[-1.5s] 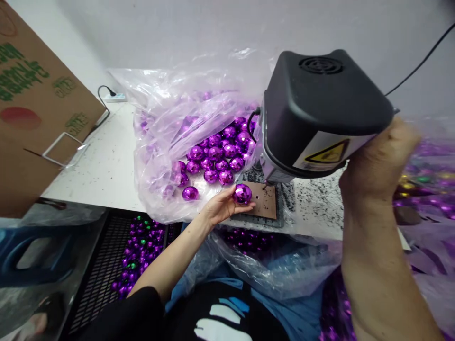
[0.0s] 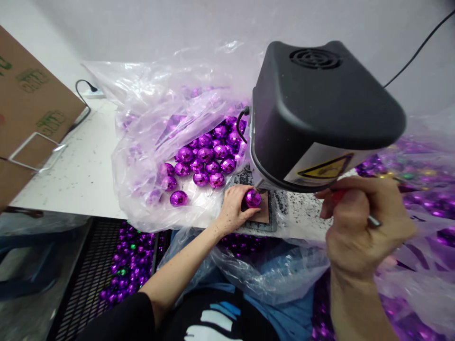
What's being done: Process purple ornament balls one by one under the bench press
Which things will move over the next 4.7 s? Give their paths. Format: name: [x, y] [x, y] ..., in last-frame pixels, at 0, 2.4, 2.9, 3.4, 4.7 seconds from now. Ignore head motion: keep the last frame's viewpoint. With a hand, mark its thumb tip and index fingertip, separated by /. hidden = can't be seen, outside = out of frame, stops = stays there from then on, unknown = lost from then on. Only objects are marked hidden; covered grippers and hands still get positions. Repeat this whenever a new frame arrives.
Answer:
purple ornament ball: [178, 199] [178, 199] [180, 192] [219, 202] [253, 198]
metal press lever with red grip: [355, 207] hidden hidden hidden [389, 117]
left hand: [260, 208]/[254, 189] [249, 270]/[242, 240] [190, 197]/[183, 181] [213, 194]/[227, 195] [258, 206]/[253, 189]

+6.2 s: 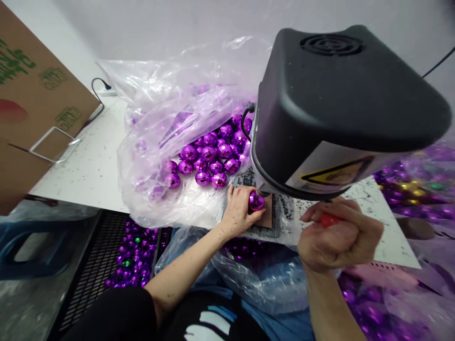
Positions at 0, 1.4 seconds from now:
left hand: [262, 208]/[258, 192] [245, 268]/[254, 244]
right hand: [332, 219]/[318, 207] [401, 124]/[370, 165]

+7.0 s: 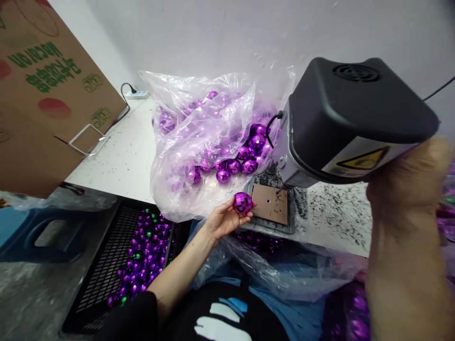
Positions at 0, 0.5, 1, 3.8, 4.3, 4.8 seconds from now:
purple ornament ball: [223, 176] [223, 176] [223, 176] [255, 194] [266, 195] [272, 199]
left hand: [236, 196]/[249, 195] [234, 189]/[253, 197] [238, 202]/[248, 198] [250, 186]/[258, 188] [273, 202]/[268, 187] [279, 206]/[274, 190]

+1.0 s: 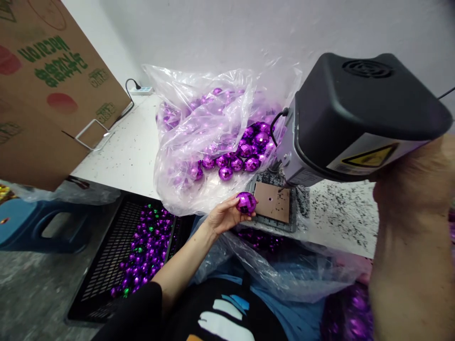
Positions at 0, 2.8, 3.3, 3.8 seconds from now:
purple ornament ball: [225, 172] [257, 191] [268, 192] [275, 197]
left hand: [240, 199]/[250, 195] [253, 183]/[261, 185] [275, 200]/[271, 185] [282, 204]/[276, 188]

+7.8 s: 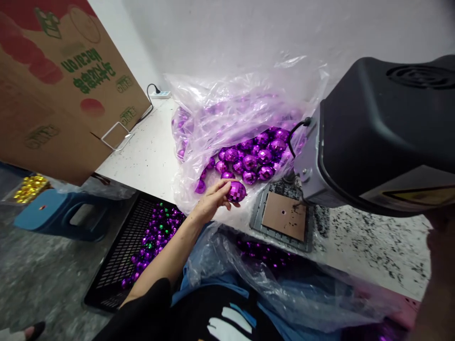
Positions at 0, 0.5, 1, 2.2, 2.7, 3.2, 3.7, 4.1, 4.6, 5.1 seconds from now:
purple ornament ball: [236, 191] [268, 210] [283, 208] [279, 205] [268, 200] [272, 204] [285, 207] [289, 209] stops
metal press lever with red grip: hidden hidden outside outside outside outside outside outside outside [406, 257]
left hand: [232, 183]/[238, 182] [268, 208]/[267, 203] [288, 210]/[287, 200] [264, 205]/[264, 197] [275, 208]/[269, 188] [273, 205]/[270, 192] [289, 217]/[286, 195] [297, 222]/[293, 199] [295, 219]/[291, 202] [296, 219]/[294, 206]

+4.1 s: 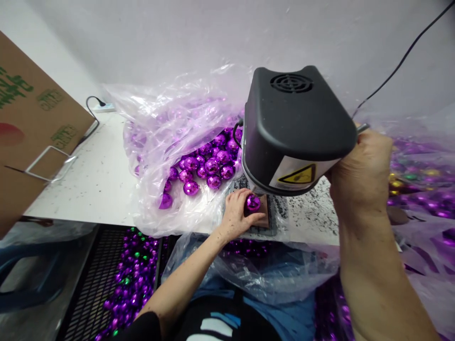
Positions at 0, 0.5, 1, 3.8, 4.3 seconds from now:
purple ornament ball: hidden hidden hidden [230, 207] [244, 201]
metal press lever with red grip: [360, 131] [353, 204] [324, 223] hidden [362, 129]
left hand: [261, 212]/[254, 193] [259, 210]/[253, 195] [260, 210]/[257, 199] [233, 210]/[232, 199] [252, 210]/[246, 190]
right hand: [330, 117]/[318, 147] [326, 182]/[319, 192] [311, 208]/[301, 206] unknown

